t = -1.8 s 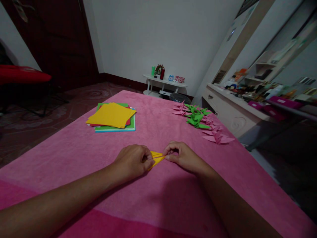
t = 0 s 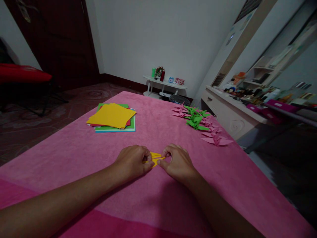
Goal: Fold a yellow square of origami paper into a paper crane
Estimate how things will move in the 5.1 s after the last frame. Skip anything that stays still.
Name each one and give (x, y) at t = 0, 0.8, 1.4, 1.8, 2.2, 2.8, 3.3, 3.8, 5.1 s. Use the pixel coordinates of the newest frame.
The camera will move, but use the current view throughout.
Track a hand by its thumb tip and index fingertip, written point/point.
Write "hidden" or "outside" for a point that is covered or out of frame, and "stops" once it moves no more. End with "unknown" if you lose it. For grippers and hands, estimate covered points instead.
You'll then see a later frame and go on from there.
partly folded yellow origami paper: (156, 159) (155, 159) (153, 160) (148, 160) (149, 160) (153, 152) (155, 154) (151, 156) (154, 165)
left hand: (150, 162)/(147, 163) (150, 162)/(147, 164) (146, 163)/(146, 164) (142, 162)/(143, 149) (143, 168)/(139, 159) (153, 163)/(151, 159) (160, 166)/(156, 155) (162, 163)/(158, 155) (163, 153)/(163, 157)
right hand: (161, 161)/(163, 158) (163, 157)/(164, 159) (164, 158)/(165, 160) (164, 158)/(165, 160) (167, 157)/(166, 160) (170, 149)/(170, 153) (169, 152)/(170, 153) (164, 154)/(166, 149) (165, 151)/(165, 157)

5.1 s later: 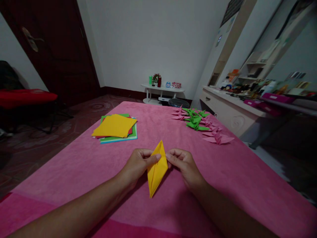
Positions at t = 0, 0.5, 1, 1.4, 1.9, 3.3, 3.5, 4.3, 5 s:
partly folded yellow origami paper: (157, 169) (157, 170) (157, 172) (157, 175) (156, 180) (160, 155) (159, 157) (157, 163) (157, 165)
left hand: (164, 156)/(165, 160) (164, 158)/(164, 162) (165, 159)/(163, 165) (166, 163)/(164, 168) (167, 168)/(164, 173) (158, 152)/(158, 156) (156, 157)/(154, 157) unknown
right hand: (166, 154)/(166, 161) (165, 156)/(165, 161) (166, 159)/(167, 162) (165, 157)/(167, 163) (166, 155)/(168, 164) (167, 150)/(165, 150) (164, 153)/(164, 153) (162, 157)/(161, 157) (162, 156)/(162, 157)

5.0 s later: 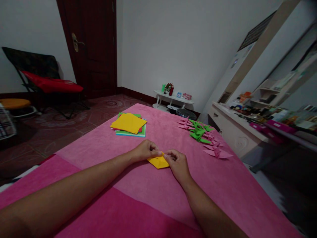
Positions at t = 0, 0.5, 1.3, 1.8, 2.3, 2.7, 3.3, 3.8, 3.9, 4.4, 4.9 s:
partly folded yellow origami paper: (159, 161) (160, 157) (160, 153) (161, 154) (159, 159) (159, 163) (158, 164) (157, 169) (157, 169) (157, 171) (156, 174)
left hand: (162, 154)/(159, 157) (159, 160)/(158, 156) (160, 150)/(158, 156) (163, 153)/(158, 159) (167, 146)/(168, 150) (169, 150)/(169, 154) (169, 152)/(168, 157) (168, 153)/(166, 159) (168, 154)/(167, 160) (168, 153)/(167, 161) (166, 155)/(164, 163)
right hand: (164, 155)/(164, 156) (166, 152)/(165, 153) (166, 153)/(168, 148) (170, 150)/(174, 143) (169, 149)/(171, 144) (169, 151)/(170, 148) (170, 152)/(169, 153) (170, 153)/(167, 155) (169, 153)/(168, 153) (171, 153)/(167, 154) (168, 154)/(167, 157)

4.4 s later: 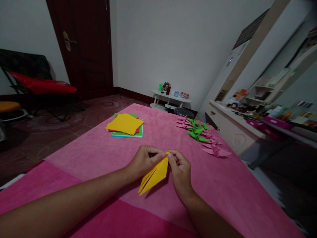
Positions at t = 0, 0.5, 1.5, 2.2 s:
partly folded yellow origami paper: (156, 174) (154, 177) (157, 165) (162, 158)
left hand: (166, 155)/(166, 162) (164, 156)/(162, 165) (161, 149)/(159, 151) (161, 153)/(159, 151)
right hand: (169, 154)/(166, 155) (166, 155)/(166, 159) (163, 156)/(163, 159) (168, 152)/(170, 149)

